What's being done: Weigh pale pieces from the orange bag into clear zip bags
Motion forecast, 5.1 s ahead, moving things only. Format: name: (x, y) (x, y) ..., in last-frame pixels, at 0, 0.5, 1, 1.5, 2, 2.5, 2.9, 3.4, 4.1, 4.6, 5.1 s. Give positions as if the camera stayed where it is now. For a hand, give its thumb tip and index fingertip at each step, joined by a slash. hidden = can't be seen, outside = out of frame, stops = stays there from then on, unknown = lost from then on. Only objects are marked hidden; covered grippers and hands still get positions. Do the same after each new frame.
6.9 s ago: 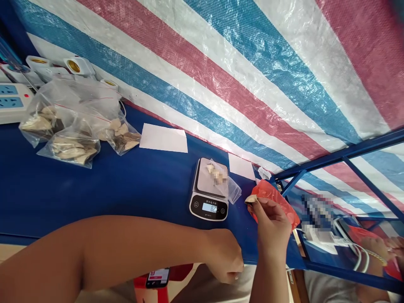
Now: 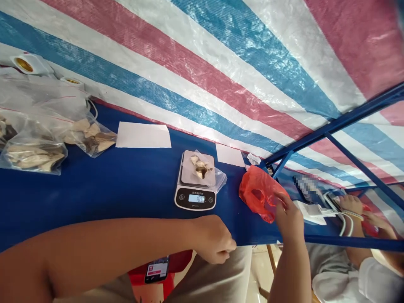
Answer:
orange plastic bag: (260, 193) (265, 200) (259, 218) (257, 215) (253, 219) (256, 216) (256, 218) (257, 218) (274, 218) (273, 219) (256, 228)
pale piece with dark rind: (202, 172) (202, 172) (202, 172) (202, 172) (202, 172) (202, 172) (202, 172) (202, 172) (202, 175) (187, 231) (183, 234)
small pale piece: hidden hidden hidden hidden hidden hidden hidden (255, 223) (265, 212) (261, 208) (276, 203)
left hand: (224, 257)/(220, 254) (252, 213)/(255, 209) (230, 219)/(235, 221) (228, 228)/(227, 226) (225, 235)/(227, 233) (226, 233)/(230, 229) (227, 234)/(230, 228) (233, 237)/(234, 231) (196, 182)/(200, 182) (179, 231)/(176, 242) (175, 239)/(173, 245)
right hand: (276, 202)/(274, 194) (290, 187)/(286, 176) (294, 205)/(296, 189) (256, 223)/(243, 220) (251, 223)/(248, 217) (236, 215)/(236, 217) (248, 215)/(245, 211) (257, 225)/(254, 216) (265, 215)/(264, 210) (266, 210)/(265, 205) (280, 199)/(276, 198)

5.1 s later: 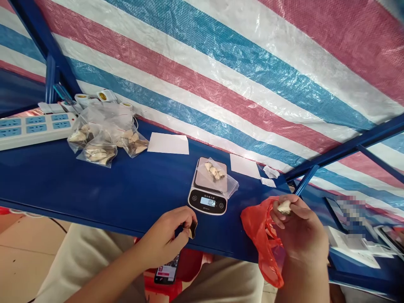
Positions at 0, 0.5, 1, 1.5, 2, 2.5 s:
orange plastic bag: (264, 234) (276, 237) stops
pale piece with dark rind: (192, 228) (194, 229) (194, 230) (195, 229) (194, 228) (268, 269)
small pale piece: (284, 207) (243, 194) (235, 189) (223, 181) (223, 181) hidden
left hand: (185, 231)/(183, 234) (186, 232)/(184, 235) (187, 232)/(186, 236) (187, 232)/(186, 235) (188, 231)/(186, 234) (260, 281)/(262, 280)
right hand: (290, 205)/(287, 205) (244, 192)/(248, 193) (241, 191)/(242, 189) (227, 188)/(228, 189) (265, 208)/(262, 207) (287, 249)/(313, 239)

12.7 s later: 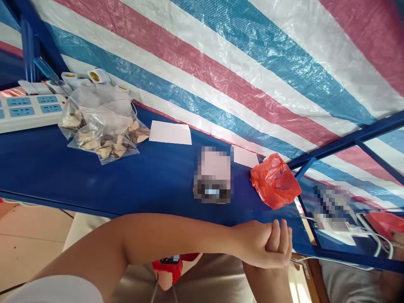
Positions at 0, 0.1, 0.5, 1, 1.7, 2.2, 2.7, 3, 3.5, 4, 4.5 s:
clear zip bag of pale pieces: (116, 146) (116, 146) (116, 146) (116, 146) (116, 146) (116, 146) (117, 144) (117, 149) (119, 151) (124, 153) (129, 159)
right hand: (256, 243)/(279, 229) (258, 238)/(277, 224) (250, 228)/(254, 212) (237, 227)/(239, 217) (253, 205)/(261, 227) (246, 204)/(257, 223) (245, 204)/(255, 223) stops

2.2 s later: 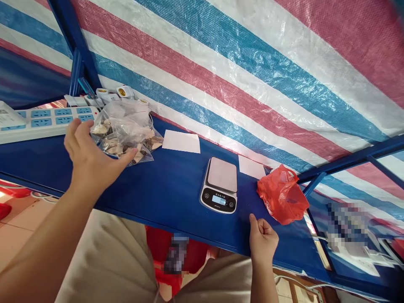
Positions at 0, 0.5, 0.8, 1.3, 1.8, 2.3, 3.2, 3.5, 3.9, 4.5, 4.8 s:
clear zip bag of pale pieces: (136, 149) (136, 150) (136, 154) (137, 156) (140, 157) (145, 163) (257, 225) (267, 233) (268, 232) (265, 225) (285, 227)
left hand: (136, 150)/(107, 160) (137, 149)/(122, 148) (136, 149)/(125, 149) (134, 151)/(124, 146) (143, 157)/(126, 138) (139, 153)/(139, 145) (268, 219)/(258, 207) (274, 227)/(258, 219) (283, 239)/(257, 219) (271, 216)/(260, 219) (275, 213)/(265, 219)
right hand: (252, 215)/(264, 236) (251, 215)/(262, 236) (252, 216)/(261, 236) (251, 215)/(260, 236) (251, 216)/(260, 236) (252, 215)/(260, 235) (264, 225)/(261, 212) (273, 233)/(268, 221) (273, 233)/(268, 223) (274, 230)/(271, 221) (286, 238)/(276, 221)

